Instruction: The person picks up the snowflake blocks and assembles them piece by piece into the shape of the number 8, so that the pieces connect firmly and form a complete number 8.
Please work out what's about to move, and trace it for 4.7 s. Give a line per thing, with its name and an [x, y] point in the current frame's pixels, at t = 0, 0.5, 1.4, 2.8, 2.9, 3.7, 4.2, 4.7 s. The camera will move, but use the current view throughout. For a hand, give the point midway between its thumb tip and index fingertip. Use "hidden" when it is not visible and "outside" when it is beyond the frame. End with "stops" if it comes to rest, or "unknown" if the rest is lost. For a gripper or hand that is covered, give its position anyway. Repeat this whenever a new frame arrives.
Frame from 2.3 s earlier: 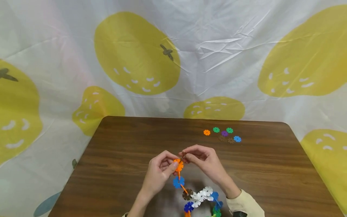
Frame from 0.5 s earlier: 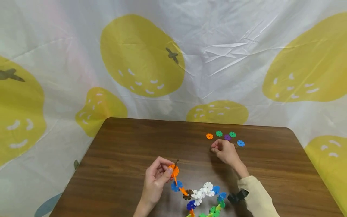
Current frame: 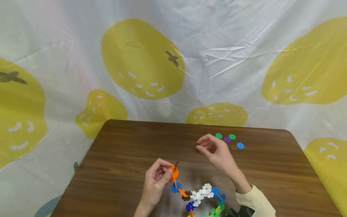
multicolored snowflake block assembly: [194, 195] [193, 194] [193, 197] [191, 205] [191, 205] [194, 204] [194, 200] [192, 200]
brown snowflake block: [176, 166] [178, 166] [178, 169] [182, 171] [182, 171] [182, 171] [179, 168] [178, 169]
brown snowflake block: [197, 147] [185, 158] [183, 163] [191, 167] [191, 167] [192, 164] [188, 163] [188, 162]
left hand: [175, 165] [177, 165] [178, 167] [180, 171] [180, 172] [181, 170] [178, 168] [177, 164]
right hand: [198, 144] [187, 150] [185, 156] [189, 159] [189, 160] [193, 152] [231, 139] [232, 144]

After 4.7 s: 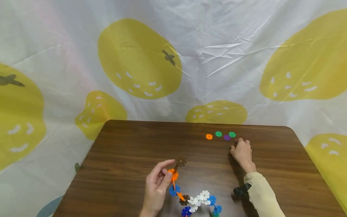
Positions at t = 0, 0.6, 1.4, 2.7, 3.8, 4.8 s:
multicolored snowflake block assembly: [191, 198] [191, 199] [191, 200] [191, 201] [189, 204] [188, 208]
brown snowflake block: [181, 160] [182, 161] [182, 162] [183, 164] [182, 165] [180, 168]
brown snowflake block: [234, 145] [225, 150] [194, 162] [190, 165] [186, 165] [184, 165]
right hand: [232, 142] [223, 146] [200, 157] [197, 162] [194, 163] [192, 164]

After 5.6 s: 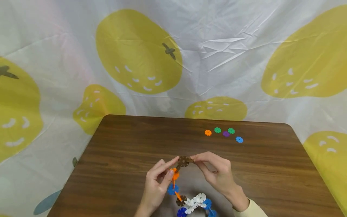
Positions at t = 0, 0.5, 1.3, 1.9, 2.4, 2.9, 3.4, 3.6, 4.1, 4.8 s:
multicolored snowflake block assembly: [189, 201] [188, 203] [187, 204] [189, 198] [192, 198] [193, 198] [194, 198] [194, 199] [193, 200] [196, 207]
brown snowflake block: [178, 168] [175, 173] [169, 178] [165, 175] [165, 175] [167, 176] [168, 176] [169, 176] [168, 177] [172, 182]
brown snowflake block: [184, 161] [180, 165] [174, 170] [167, 167] [167, 166] [169, 167] [171, 167] [171, 167] [171, 168] [174, 173]
brown snowflake block: [191, 160] [185, 161] [179, 165] [172, 161] [172, 160] [174, 161] [176, 160] [178, 160] [177, 161] [178, 167]
orange snowflake block: [208, 133] [208, 133] [208, 133] [207, 133] [208, 145] [209, 151] [201, 151] [194, 158] [187, 163] [185, 167]
left hand: [178, 161] [182, 157] [178, 160] [170, 156] [169, 156] [170, 157] [172, 158] [173, 158] [173, 158] [177, 163]
right hand: [195, 158] [191, 159] [203, 138] [206, 134] [210, 145] [208, 148] [200, 145] [195, 149] [188, 152] [184, 156]

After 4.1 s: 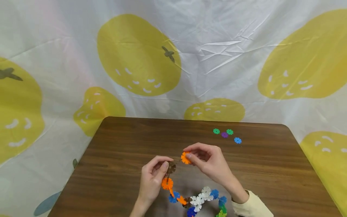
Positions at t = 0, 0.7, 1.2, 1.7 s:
multicolored snowflake block assembly: [192, 199] [195, 206] [196, 202] [200, 205]
brown snowflake block: [168, 177] [171, 181] [170, 185] [173, 192]
brown snowflake block: [171, 168] [173, 173] [173, 177] [173, 183]
orange snowflake block: [186, 158] [184, 163] [184, 165] [180, 167]
left hand: [173, 158] [176, 163] [181, 160] [181, 160]

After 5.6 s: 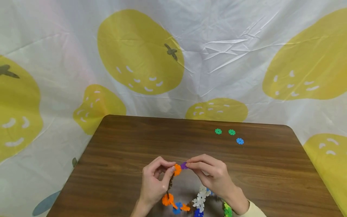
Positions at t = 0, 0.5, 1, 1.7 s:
right hand: [190, 163] [189, 165] [209, 142] [227, 134]

